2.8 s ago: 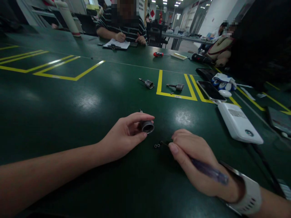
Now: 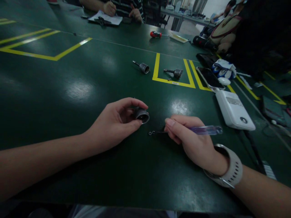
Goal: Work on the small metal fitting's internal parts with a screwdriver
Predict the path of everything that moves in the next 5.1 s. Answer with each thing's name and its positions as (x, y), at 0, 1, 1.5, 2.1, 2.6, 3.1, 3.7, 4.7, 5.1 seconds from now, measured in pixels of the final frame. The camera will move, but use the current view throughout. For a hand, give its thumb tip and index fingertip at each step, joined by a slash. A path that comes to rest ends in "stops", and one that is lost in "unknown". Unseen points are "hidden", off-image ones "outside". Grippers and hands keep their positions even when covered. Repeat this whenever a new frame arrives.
small cylindrical metal fitting: (142, 115) (144, 117) (144, 117) (144, 115) (142, 112) (141, 114) (140, 113) (128, 85) (129, 91)
purple-handled screwdriver: (186, 130) (175, 160) (174, 157) (176, 140) (167, 148) (165, 151) (160, 151) (187, 137) (182, 148)
tiny metal ring: (150, 133) (150, 133) (150, 133) (150, 133) (150, 133) (150, 133) (150, 133) (150, 133) (153, 127)
left hand: (146, 122)/(149, 108) (147, 122)/(152, 109) (148, 123)/(152, 110) (147, 124)/(151, 107) (145, 119)/(150, 105) (145, 116)/(148, 106) (144, 114)/(149, 107) (130, 90)/(123, 77) (130, 97)/(128, 81)
right hand: (166, 121)/(177, 142) (156, 148)/(156, 155) (156, 145)/(156, 153) (166, 141)/(154, 142) (158, 147)/(144, 137) (156, 148)/(142, 139) (154, 148)/(141, 139) (179, 115)/(176, 146) (168, 133)/(168, 154)

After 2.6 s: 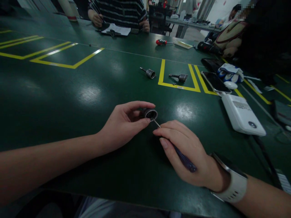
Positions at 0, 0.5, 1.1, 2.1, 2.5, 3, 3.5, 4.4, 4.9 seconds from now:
small cylindrical metal fitting: (150, 114) (149, 115) (148, 115) (137, 89) (138, 94) (148, 109) (148, 115) (149, 115) (151, 117)
purple-handled screwdriver: (173, 147) (171, 150) (167, 149) (192, 137) (187, 147) (182, 147) (176, 146) (173, 149) (169, 153)
tiny metal ring: (156, 134) (156, 134) (156, 134) (156, 134) (159, 129) hidden hidden hidden hidden
left hand: (152, 120)/(157, 107) (153, 118)/(155, 109) (152, 116)/(156, 109) (139, 94)/(134, 82) (139, 100)/(138, 86) (152, 114)/(153, 99) (151, 116)/(156, 107) (152, 116)/(158, 105) (151, 117)/(159, 107)
right hand: (164, 145)/(152, 136) (163, 147)/(151, 138) (161, 147)/(149, 138) (184, 116)/(182, 145) (174, 132)/(174, 153) (172, 146)/(165, 147) (166, 145)/(158, 147) (166, 147)/(156, 148) (162, 148)/(153, 149)

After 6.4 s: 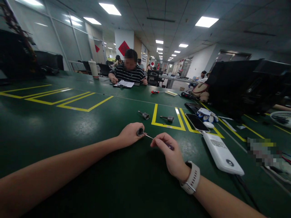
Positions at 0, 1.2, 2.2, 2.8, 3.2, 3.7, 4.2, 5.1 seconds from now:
small cylindrical metal fitting: (140, 131) (141, 140) (141, 138) (141, 139) (141, 139) (142, 140) (142, 137) (141, 139)
left hand: (146, 135)/(142, 134) (143, 139)/(143, 143) stops
right hand: (156, 139)/(154, 142) (159, 138)/(156, 142) (157, 139)/(154, 145) (156, 140)/(151, 144) (157, 138)/(153, 144) (161, 139)/(158, 146) (153, 142)/(148, 146) (158, 138)/(154, 144)

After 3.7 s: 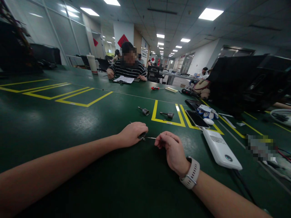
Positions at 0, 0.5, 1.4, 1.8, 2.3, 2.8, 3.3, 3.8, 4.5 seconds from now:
small cylindrical metal fitting: (141, 135) (141, 132) (141, 135) (141, 132) (139, 120) (141, 124) (145, 149) (149, 157) (151, 159)
purple-handled screwdriver: (161, 140) (157, 140) (159, 138) (163, 139) (149, 137) (153, 205) (172, 185) (181, 169) (177, 197)
left hand: (142, 134)/(143, 137) (145, 133)/(143, 134) (142, 133)/(143, 136) (143, 132)/(143, 133) (143, 122)/(141, 118) (145, 129)/(146, 120) (148, 155)/(150, 140) (151, 164)/(155, 149) (154, 166)/(157, 152)
right hand: (160, 134)/(157, 141) (153, 137)/(148, 141) (157, 133)/(154, 139) (161, 133)/(158, 140) (145, 141)/(141, 136) outside (168, 190)/(155, 181) (174, 166)/(174, 178) (171, 198)/(164, 191)

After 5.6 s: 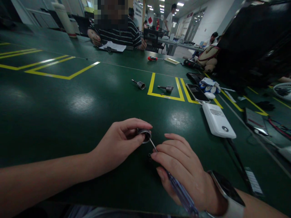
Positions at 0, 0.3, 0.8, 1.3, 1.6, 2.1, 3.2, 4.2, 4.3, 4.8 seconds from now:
small cylindrical metal fitting: (144, 135) (145, 136) (145, 135) (144, 135) (143, 135) (142, 132) (145, 124) (144, 133) (143, 130) (144, 119)
purple-handled screwdriver: (167, 171) (168, 171) (169, 171) (167, 171) (168, 172) (180, 150) (170, 157) (171, 162) (179, 152) (175, 148)
tiny metal ring: (150, 155) (150, 155) (150, 155) (150, 155) (150, 155) (150, 155) (145, 146) hidden hidden hidden
left hand: (149, 136)/(154, 130) (150, 138)/(154, 130) (151, 138)/(155, 128) (149, 136)/(154, 128) (149, 136)/(153, 129) (146, 134)/(150, 124) (147, 130)/(148, 116) (148, 132)/(153, 126) (148, 132)/(152, 122) (147, 128)/(145, 113)
right hand: (160, 168)/(151, 161) (160, 167)/(152, 161) (161, 167)/(152, 162) (160, 168)/(151, 161) (161, 167)/(151, 161) (175, 148)/(167, 159) (163, 158)/(156, 164) (165, 162)/(154, 156) (172, 153)/(162, 152) (169, 144)/(167, 159)

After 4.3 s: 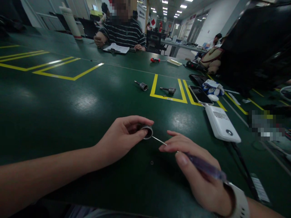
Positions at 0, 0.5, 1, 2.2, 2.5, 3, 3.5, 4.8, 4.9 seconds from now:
small cylindrical metal fitting: (146, 131) (147, 121) (149, 126) (148, 128) (138, 110) (135, 104) (136, 111) stops
purple-handled screwdriver: (183, 154) (178, 150) (187, 177) (180, 160) (175, 141) (157, 113) (151, 119) (156, 113) (156, 113)
tiny metal ring: (152, 163) (152, 163) (156, 139) hidden hidden hidden hidden hidden hidden
left hand: (151, 133)/(155, 124) (151, 129)/(149, 114) (151, 132)/(152, 118) (149, 136)/(155, 122) (138, 116)/(144, 104) (141, 107)/(138, 106) (137, 111)/(138, 113) stops
right hand: (175, 155)/(165, 154) (172, 146)/(170, 161) (174, 171)/(164, 169) (170, 160)/(160, 154) (166, 140)/(160, 142) (150, 109)/(149, 110) (145, 119)/(143, 118) (150, 112)/(149, 113) (151, 112)/(150, 113)

